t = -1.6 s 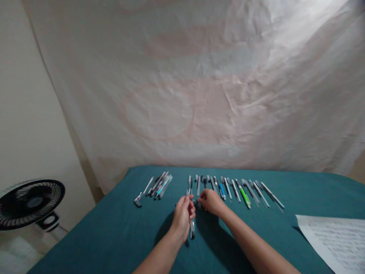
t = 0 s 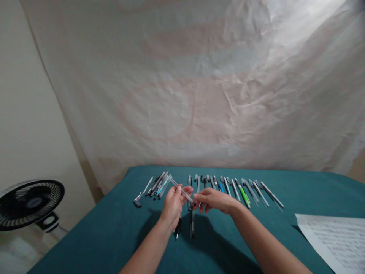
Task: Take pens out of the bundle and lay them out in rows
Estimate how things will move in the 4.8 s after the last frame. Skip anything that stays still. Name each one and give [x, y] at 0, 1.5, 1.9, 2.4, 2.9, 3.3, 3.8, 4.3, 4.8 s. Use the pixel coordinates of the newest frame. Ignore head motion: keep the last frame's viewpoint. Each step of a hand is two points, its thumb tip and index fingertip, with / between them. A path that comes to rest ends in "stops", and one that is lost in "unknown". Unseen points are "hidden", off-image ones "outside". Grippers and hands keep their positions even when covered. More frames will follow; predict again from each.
left hand: [183, 187]/[183, 186] [179, 187]/[178, 188] stops
right hand: [195, 194]/[193, 206] [191, 196]/[195, 206] [191, 194]/[194, 207] [191, 195]/[195, 207] [191, 198]/[195, 205] [191, 195]/[194, 207] [193, 199]/[195, 202] [201, 206]/[200, 204] [198, 195]/[200, 199]

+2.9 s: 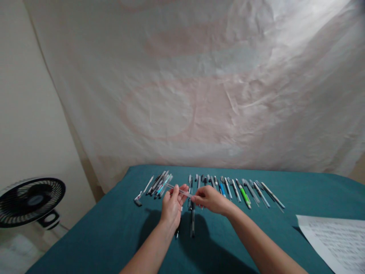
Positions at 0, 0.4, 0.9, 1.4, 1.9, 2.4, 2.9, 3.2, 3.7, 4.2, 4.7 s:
clear pen barrel: [180, 190] [179, 190] [179, 191] [178, 192] [178, 192] [181, 191] [169, 184] [174, 187] [176, 188] [184, 191] [188, 194]
thin pen ink refill: hidden hidden hidden hidden hidden hidden [209, 197] [209, 207] [208, 219] [205, 221] [204, 221]
left hand: [179, 187]/[179, 189] [179, 187]/[179, 188] [177, 187]/[177, 188] [178, 187]/[177, 189] [178, 187]/[178, 189] [180, 185]/[178, 185] [168, 180]/[168, 181] [173, 182]/[173, 182] [175, 183]/[176, 183] [181, 186]/[183, 186] [185, 187]/[188, 189]
right hand: [192, 197]/[196, 205] [192, 194]/[195, 206] [193, 199]/[195, 202] [201, 206]/[200, 204] [199, 195]/[201, 199] [194, 207]/[192, 204] [224, 209]/[222, 213] [224, 223]/[223, 225] [215, 227]/[217, 232] [211, 224]/[212, 230] [211, 215]/[207, 220]

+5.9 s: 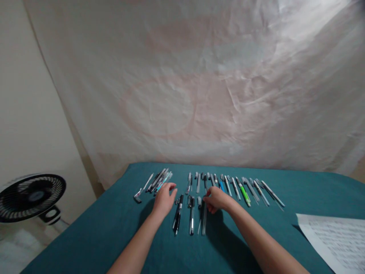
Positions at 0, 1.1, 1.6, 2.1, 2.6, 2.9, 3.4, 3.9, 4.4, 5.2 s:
frosted clear pen barrel: [168, 179] [169, 182] [189, 179] [233, 213] [241, 225] [228, 222] [221, 241] [222, 243] [222, 237] [221, 233]
frosted pen cap with black clip: hidden hidden hidden hidden hidden hidden hidden [220, 198] [211, 199] [212, 199]
left hand: [178, 190]/[178, 187] [166, 191]/[166, 188] [180, 188]/[181, 186] [217, 215]/[219, 217] [231, 213]/[233, 218] [220, 210]/[226, 218] [218, 206]/[222, 213] [219, 209]/[224, 216] [216, 214]/[220, 213] [218, 215]/[224, 217]
right hand: [205, 200]/[206, 204] [205, 204]/[206, 207] [204, 184]/[206, 190] [213, 184]/[211, 186] [222, 192]/[216, 196] [220, 196]/[215, 205] [216, 202]/[218, 215] [220, 195]/[216, 203] [211, 198]/[211, 197] [215, 200]/[219, 208]

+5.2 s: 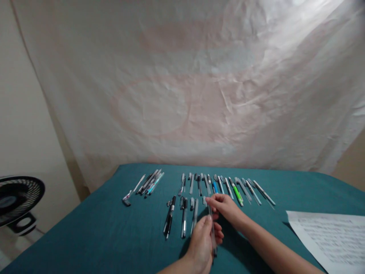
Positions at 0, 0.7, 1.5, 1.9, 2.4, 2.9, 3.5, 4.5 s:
frosted clear pen barrel: [212, 230] [187, 197] [187, 198] [187, 197] [187, 197] [186, 197] [186, 198] [180, 198]
left hand: [211, 215]/[217, 217] [190, 196]/[192, 196] [191, 196]/[193, 197] [191, 195]/[191, 198] [190, 195]/[190, 197] [190, 196]/[190, 197] [190, 196]/[190, 198] [183, 195]/[185, 198]
right hand: [208, 199]/[212, 208] [207, 198]/[204, 212] [207, 202]/[206, 209] [206, 203]/[206, 211] [206, 202]/[204, 212] [203, 205]/[203, 209] [204, 203]/[203, 212] [209, 204]/[203, 203]

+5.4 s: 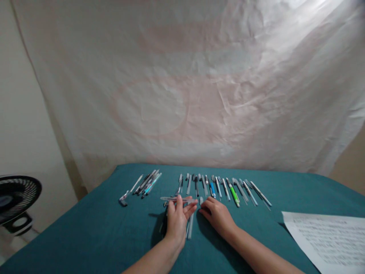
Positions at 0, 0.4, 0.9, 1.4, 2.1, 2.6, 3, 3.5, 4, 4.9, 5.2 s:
right hand: [202, 210]/[202, 210] [203, 202]/[202, 201] [203, 213]/[199, 197] [203, 212]/[198, 200] [201, 212]/[206, 211] [201, 211]/[204, 210] [199, 211]/[202, 211] [200, 211]/[204, 204] [203, 200]/[202, 203] [233, 230]/[224, 225] [223, 235]/[209, 209]

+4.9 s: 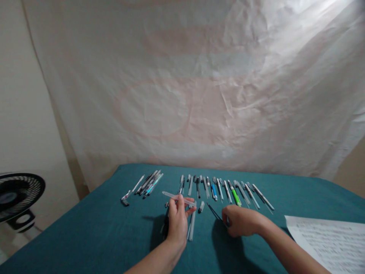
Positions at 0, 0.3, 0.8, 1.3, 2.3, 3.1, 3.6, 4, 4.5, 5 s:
frosted clear pen barrel: [180, 199] [180, 199] [183, 199] [204, 208] [210, 219] stops
thin dark pen ink refill: [216, 215] [213, 219] [206, 221] [207, 226] [207, 226] [207, 226] [207, 226] hidden hidden hidden
turquoise pen: [152, 186] [152, 186] [152, 186] [152, 186] [152, 186] [162, 183] [207, 187] [229, 200] [243, 217] [238, 216]
left hand: [182, 198]/[185, 199] [184, 198]/[186, 199] [186, 198]/[189, 199] [207, 211]/[211, 220] [159, 192]/[160, 188] [157, 189]/[157, 185] [194, 195]/[195, 192] [219, 209]/[214, 206] [234, 221]/[232, 229] [232, 220]/[233, 229]
right hand: [235, 232]/[226, 227] [225, 237]/[211, 211] [214, 232]/[202, 211] [205, 201]/[205, 206] [209, 209]/[207, 208] [210, 202]/[209, 203] [223, 189]/[218, 195] [229, 183]/[226, 193] [236, 197]/[234, 208] [235, 198]/[229, 204]

